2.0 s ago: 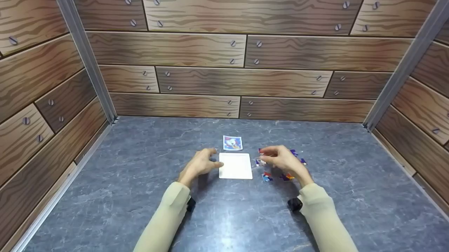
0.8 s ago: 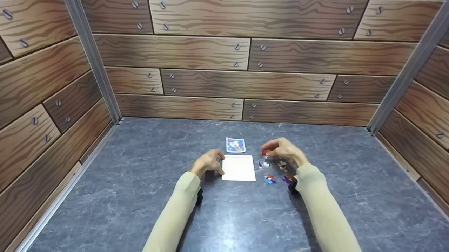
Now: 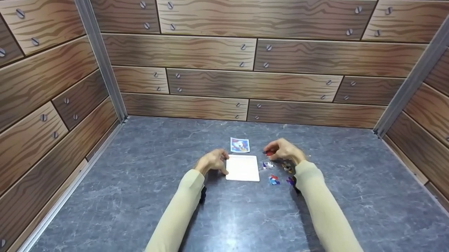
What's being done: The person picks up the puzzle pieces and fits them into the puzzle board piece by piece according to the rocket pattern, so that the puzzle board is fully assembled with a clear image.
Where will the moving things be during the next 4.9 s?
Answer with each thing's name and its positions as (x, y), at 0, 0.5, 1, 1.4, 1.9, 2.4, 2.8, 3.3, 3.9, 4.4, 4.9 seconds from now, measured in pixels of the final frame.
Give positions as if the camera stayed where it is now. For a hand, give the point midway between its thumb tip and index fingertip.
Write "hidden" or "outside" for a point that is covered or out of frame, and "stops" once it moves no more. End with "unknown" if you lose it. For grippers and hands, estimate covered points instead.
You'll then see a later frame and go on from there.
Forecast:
red corner puzzle piece: (269, 153) (270, 152) (265, 152) (257, 155) (249, 159) (243, 161) (240, 160) (236, 161) stops
right hand: (273, 158) (272, 156) (266, 155) (261, 157) (254, 161) (249, 162) (247, 162) (243, 162) stops

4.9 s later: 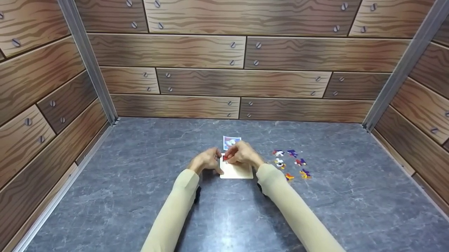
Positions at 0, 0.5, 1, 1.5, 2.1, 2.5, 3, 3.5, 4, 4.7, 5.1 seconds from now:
right hand: (235, 162) (235, 163) (235, 162) (236, 162) (249, 159) (265, 156) (280, 154) (284, 156) (283, 157) (281, 155) (276, 151)

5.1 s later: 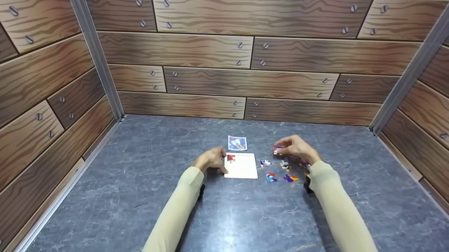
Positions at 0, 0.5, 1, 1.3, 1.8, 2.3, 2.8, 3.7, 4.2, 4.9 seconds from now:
white, red and purple puzzle piece: (279, 149) (268, 152) (256, 155) (250, 156) (244, 156) (241, 156) stops
right hand: (281, 152) (271, 155) (262, 158) (255, 159) (249, 160) (246, 160) (246, 160) (246, 162) (245, 162) (253, 158)

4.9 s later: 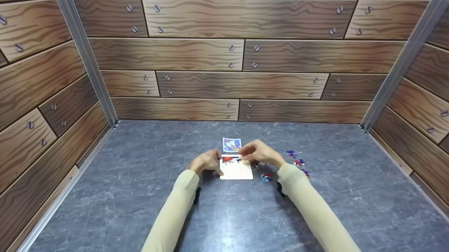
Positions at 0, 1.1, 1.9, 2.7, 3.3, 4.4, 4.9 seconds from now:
dark purple corner puzzle piece: (291, 153) hidden (291, 152) (292, 152) (291, 151) (266, 153) (255, 155)
right hand: (247, 159) (278, 156) (294, 155) (294, 157) (294, 156) (270, 157) (260, 158)

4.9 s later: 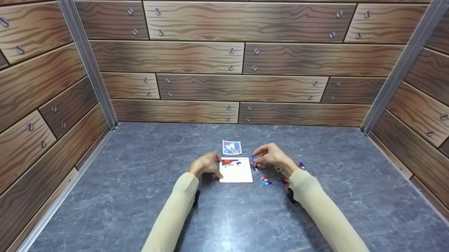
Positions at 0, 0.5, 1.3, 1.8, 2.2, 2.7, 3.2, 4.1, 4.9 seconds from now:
dark purple corner puzzle piece: (255, 157) (247, 160) (242, 162) stops
right hand: (260, 161) (253, 163) (248, 164) (248, 166) (248, 166) (248, 166) (252, 162) (263, 169) (263, 169)

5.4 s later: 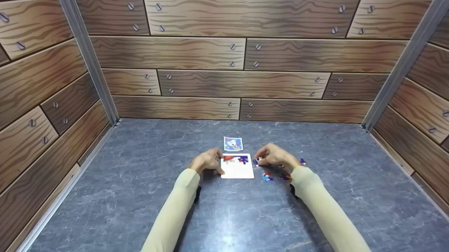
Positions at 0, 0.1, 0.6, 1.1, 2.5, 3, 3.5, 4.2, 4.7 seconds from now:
white puzzle piece with purple edge: (257, 161) (257, 160) (251, 157) (242, 158) (228, 164) stops
right hand: (263, 164) (261, 163) (255, 160) (248, 161) (235, 166) stops

